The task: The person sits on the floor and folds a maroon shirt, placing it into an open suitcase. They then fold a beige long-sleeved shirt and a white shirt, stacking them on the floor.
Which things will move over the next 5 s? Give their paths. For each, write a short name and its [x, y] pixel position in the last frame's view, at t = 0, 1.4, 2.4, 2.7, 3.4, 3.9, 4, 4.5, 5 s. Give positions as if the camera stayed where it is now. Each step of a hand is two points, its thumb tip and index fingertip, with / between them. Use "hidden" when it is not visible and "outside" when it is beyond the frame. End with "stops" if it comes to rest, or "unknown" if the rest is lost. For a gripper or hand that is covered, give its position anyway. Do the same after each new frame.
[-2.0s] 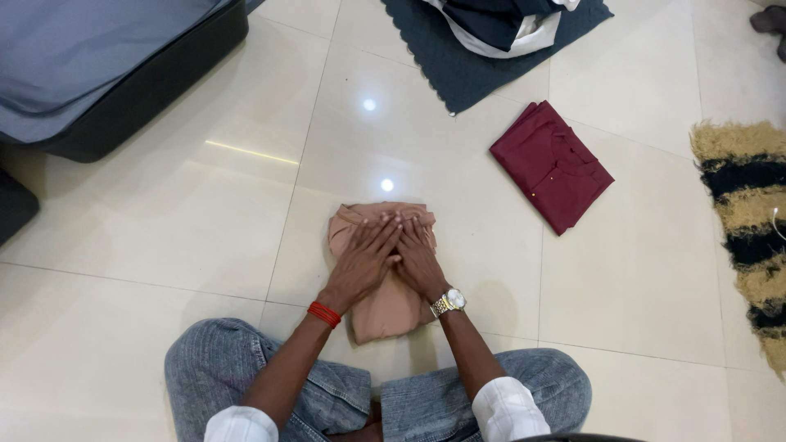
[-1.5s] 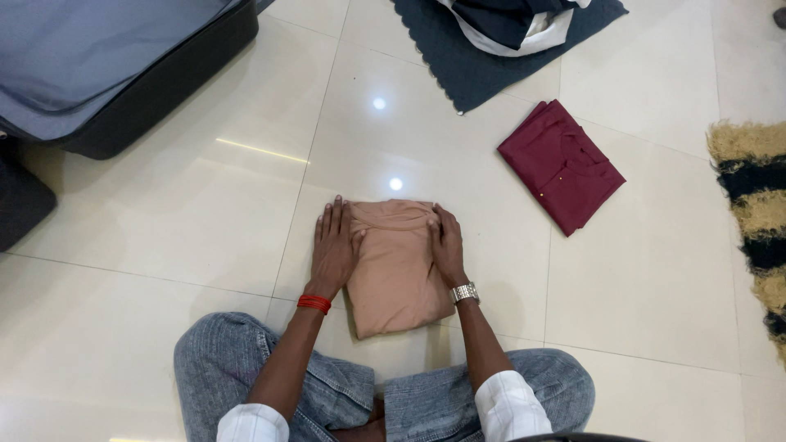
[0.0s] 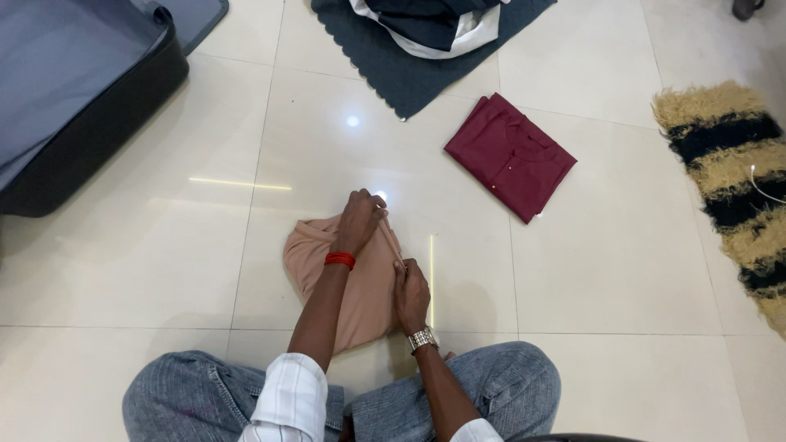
beige long-sleeved shirt: [354, 280] [343, 273] [340, 262] [353, 197] [353, 252] [356, 257] [355, 268] [354, 260] [357, 259]
left hand: [381, 210]/[380, 207] [317, 294]/[284, 279] [292, 271]/[298, 254] [294, 207]/[300, 193] [309, 290]/[297, 277] [352, 240]/[346, 207] [354, 245]/[348, 211] [325, 256]/[310, 231] [325, 288]/[300, 269]
right hand: [399, 262]/[401, 269] [387, 270]/[402, 271] [388, 249]/[383, 247] [406, 193]/[401, 191] [385, 280]/[395, 268] [375, 229]/[386, 204] [376, 239]/[385, 213] [384, 240]/[402, 212] [389, 259]/[397, 248]

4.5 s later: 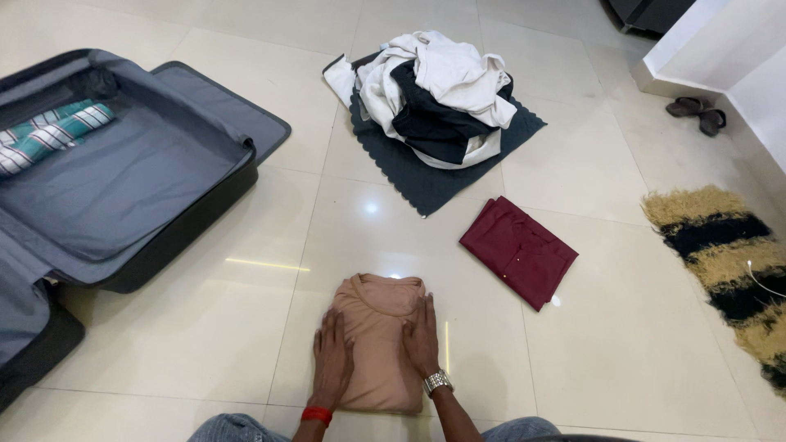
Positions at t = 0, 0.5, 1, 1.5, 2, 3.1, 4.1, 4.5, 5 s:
beige long-sleeved shirt: [378, 343] [381, 342] [383, 339] [425, 271] [534, 224] [529, 245] stops
left hand: [352, 338]/[340, 315] [352, 371]/[328, 352] [366, 361]/[346, 344] [415, 272]/[404, 255] [518, 218]/[509, 201] [493, 240]/[492, 224] [489, 266]/[489, 244] [484, 262]/[487, 245] [462, 104]/[460, 80]
right hand: [406, 323]/[421, 297] [410, 341]/[418, 331] [412, 327]/[411, 316] [466, 252]/[466, 244] [577, 207]/[574, 203] [543, 269]/[568, 268] [529, 277]/[536, 258] [527, 280]/[534, 261] [518, 290]/[526, 272]

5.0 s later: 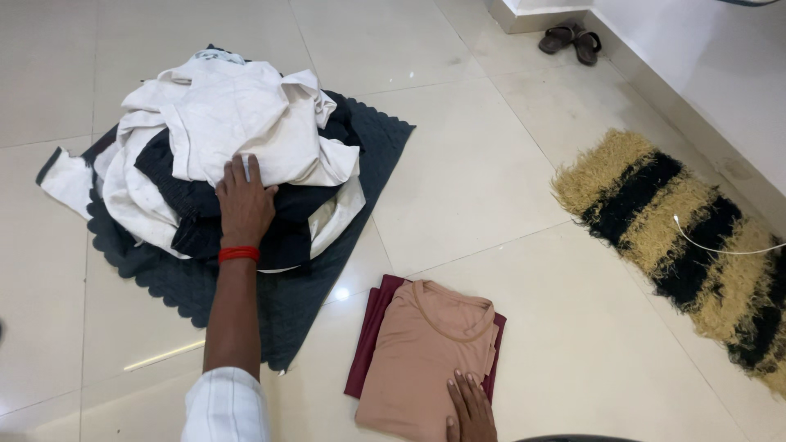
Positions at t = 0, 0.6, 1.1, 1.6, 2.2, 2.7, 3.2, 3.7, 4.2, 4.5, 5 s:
white button-up shirt: [252, 123] [264, 130] [147, 256] outside outside hidden hidden hidden hidden outside outside
left hand: [276, 188]/[254, 156] [253, 186]/[258, 177] outside unknown
right hand: [450, 412]/[452, 380] [451, 409]/[454, 376] [457, 417]/[459, 385] outside/[405, 418] outside unknown

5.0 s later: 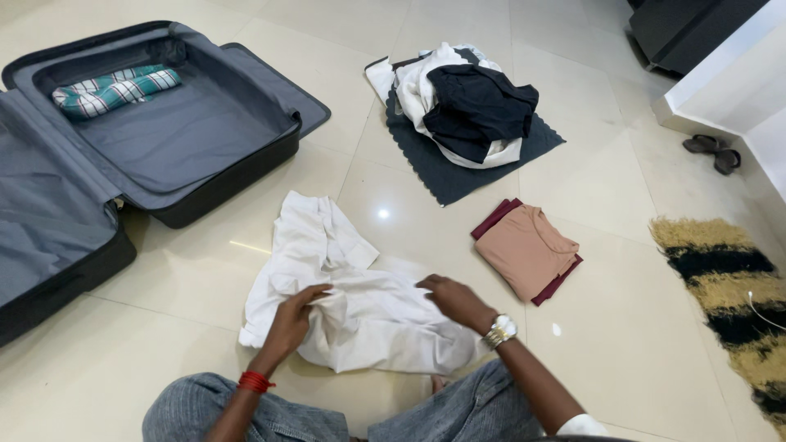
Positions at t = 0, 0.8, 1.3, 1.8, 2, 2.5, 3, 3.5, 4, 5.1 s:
white button-up shirt: [356, 301] [355, 291] [370, 287] [369, 301] [372, 302] [373, 300] [376, 296] [375, 289] stops
left hand: [309, 309]/[330, 289] [335, 326]/[345, 304] [335, 315]/[335, 297] [340, 322]/[341, 307] [337, 341]/[339, 319] [328, 354]/[329, 333] [336, 334]/[336, 309] [380, 331]/[374, 295] [367, 318]/[369, 309] [375, 313]/[374, 287]
right hand: [430, 302]/[419, 290] [380, 300]/[376, 298] [403, 269]/[399, 268] [406, 278]/[404, 277] [410, 283]/[407, 280] [411, 281]/[408, 279] [409, 289]/[397, 276] [392, 306]/[389, 300] [387, 316]/[384, 307] [403, 296]/[400, 291]

